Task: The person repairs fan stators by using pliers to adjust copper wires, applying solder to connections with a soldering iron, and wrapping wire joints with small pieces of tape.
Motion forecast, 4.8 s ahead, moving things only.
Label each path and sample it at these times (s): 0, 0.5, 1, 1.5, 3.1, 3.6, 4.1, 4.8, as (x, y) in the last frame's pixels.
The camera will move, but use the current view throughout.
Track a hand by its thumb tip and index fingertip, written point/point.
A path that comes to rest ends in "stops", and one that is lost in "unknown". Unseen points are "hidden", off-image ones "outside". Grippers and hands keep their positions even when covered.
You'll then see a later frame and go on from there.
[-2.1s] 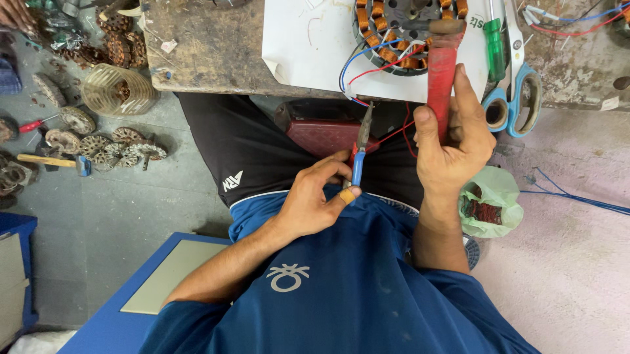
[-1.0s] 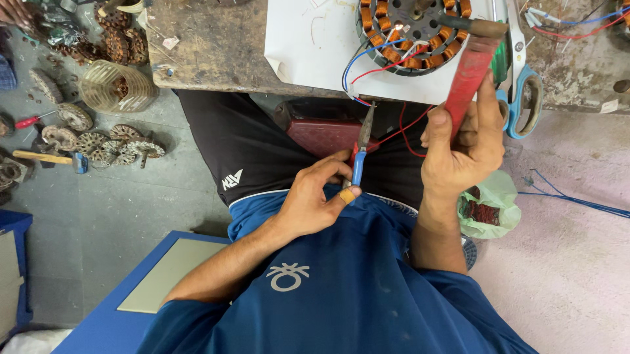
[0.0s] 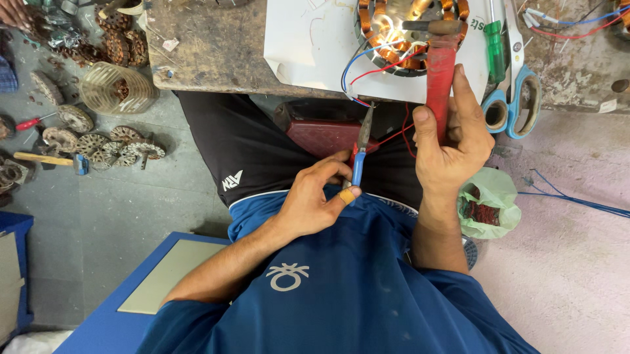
red-handled soldering tool: (441, 79) (449, 80) (441, 157) (393, 183) (418, 139) (407, 125) (403, 125) (394, 104)
pliers with red and blue handles: (360, 148) (361, 147) (361, 148) (362, 157) (381, 132) (373, 112) (372, 125) hidden
right hand: (420, 106)/(459, 76) (431, 110)/(474, 82) (402, 151)/(421, 147) (359, 176)/(363, 169) (380, 153)/(387, 156) (382, 116)/(387, 111) (378, 144)/(380, 141) (422, 64)/(423, 55)

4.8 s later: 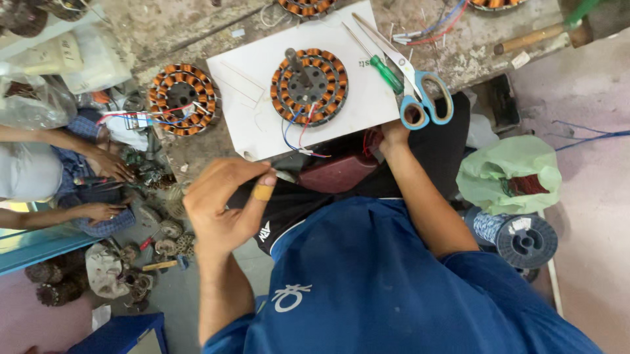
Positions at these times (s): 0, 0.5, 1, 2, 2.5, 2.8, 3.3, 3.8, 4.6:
copper-wound fan stator with upright shaft: (309, 87) (309, 87) (309, 87) (315, 87) (275, 106) (302, 116) (308, 119) (309, 116) (306, 108)
left hand: (276, 171)/(268, 165) (294, 153)/(285, 138) (301, 138)/(275, 108) (318, 76)/(307, 73) (280, 95)/(267, 91) (299, 113)/(291, 104) (312, 119)/(304, 107) (306, 167)/(270, 152) (301, 173)/(279, 133)
right hand: (381, 102)/(380, 96) (380, 83)/(378, 74) (385, 153)/(389, 132) (418, 8)/outside (332, 144)/(337, 110) (332, 140)/(353, 80) (333, 141)/(351, 78) (332, 157)/(355, 101) (337, 155)/(337, 96)

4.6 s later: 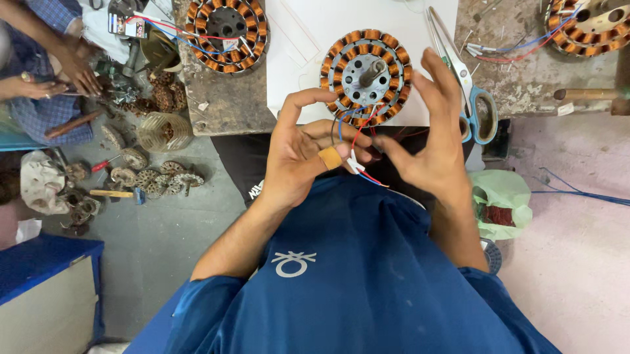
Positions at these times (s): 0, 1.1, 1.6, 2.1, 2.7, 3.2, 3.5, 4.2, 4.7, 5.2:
copper-wound fan stator with upright shaft: (366, 77) (344, 61) (289, 8) outside outside hidden hidden hidden hidden hidden
copper-wound fan stator with small label: (226, 31) (226, 31) (223, 34) (211, 38) (210, 145) (360, 117) (367, 121) (345, 148) stops
left hand: (347, 148)/(333, 96) (213, 72)/(174, 69) (247, 76)/(176, 43) (253, 78)/outside (266, 176)/(156, 139) (373, 148)/(326, 90) (374, 147)/(332, 91) (325, 93)/(276, 61) (308, 128)/(319, 118) (312, 139)/(304, 140)
right hand: (376, 138)/(415, 76) (354, 34)/(356, 28) unknown

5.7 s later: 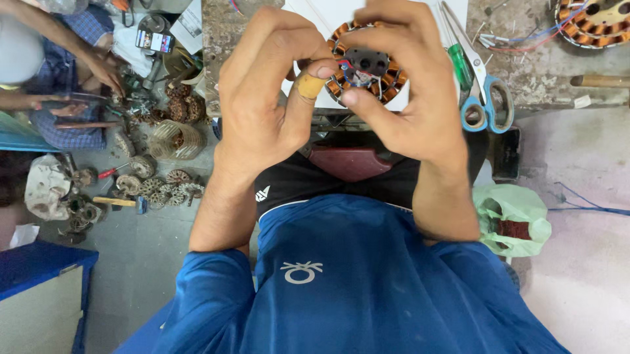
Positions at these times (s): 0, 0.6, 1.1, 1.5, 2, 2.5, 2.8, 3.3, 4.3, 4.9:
copper-wound fan stator with small label: (366, 65) (366, 65) (373, 64) (376, 67) (378, 67) (378, 67) (382, 72) (373, 74) (361, 74) (362, 72)
left hand: (332, 58)/(324, 52) (275, 41)/(261, 30) (355, 86)/(361, 74) (359, 82)/(363, 70) (361, 89)/(368, 81) (366, 89)/(371, 83) (367, 90)/(370, 82) (348, 97)/(360, 89) (355, 102)/(350, 83) (330, 93)/(349, 78)
right hand: (345, 93)/(352, 58) (402, 93)/(401, 66) (389, 95)/(394, 84) (386, 92)/(391, 85) (386, 92)/(390, 85) (384, 89)/(390, 83) (382, 88)/(392, 81) (380, 94)/(387, 86) (370, 98)/(372, 88) (373, 95)/(376, 87)

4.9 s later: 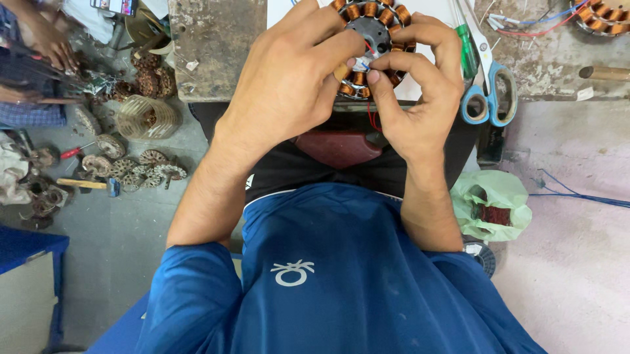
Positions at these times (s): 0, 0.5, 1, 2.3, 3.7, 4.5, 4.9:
copper-wound fan stator with small label: (367, 45) (371, 39) (371, 42) (362, 52) (358, 46) (354, 45) (361, 47)
left hand: (326, 69)/(350, 52) (342, 72)/(359, 58) (349, 74)/(369, 67) (313, 72)/(329, 57) (333, 92)/(337, 76) (385, 71)/(372, 52) (404, 68)/(392, 38)
right hand: (374, 73)/(378, 64) (378, 79)/(378, 73) (385, 83)/(391, 73) (367, 96)/(373, 94) (359, 92)/(367, 87) (412, 75)/(432, 57) (454, 27)/outside

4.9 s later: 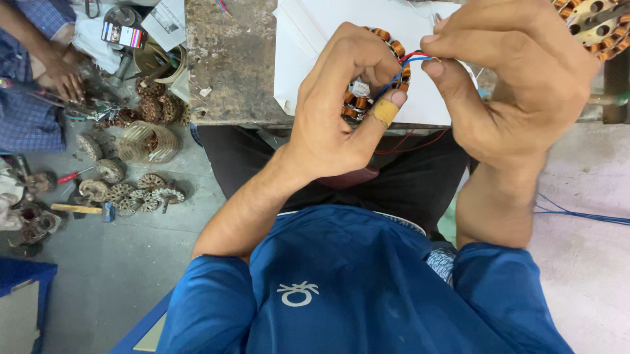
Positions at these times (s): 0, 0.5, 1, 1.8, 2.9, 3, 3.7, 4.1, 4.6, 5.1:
copper-wound fan stator with small label: (364, 74) (373, 71) (378, 74) stops
left hand: (398, 91)/(388, 67) (389, 83)/(389, 71) (404, 86)/(425, 62) (426, 82)/(430, 72) (431, 95)/(435, 86) (432, 95)/(434, 87) (431, 87)/(427, 83) (431, 102)/(432, 89) (433, 127)/(438, 95) (448, 120)/(448, 96)
right hand: (439, 58)/(460, 29) (463, 64)/(475, 56) (464, 67)/(481, 47) (472, 85)/(478, 65) (462, 86)/(462, 86) (465, 84)/(463, 85) (456, 84)/(462, 86) (452, 82)/(467, 85) (437, 126)/(454, 109) (465, 100)/(475, 104)

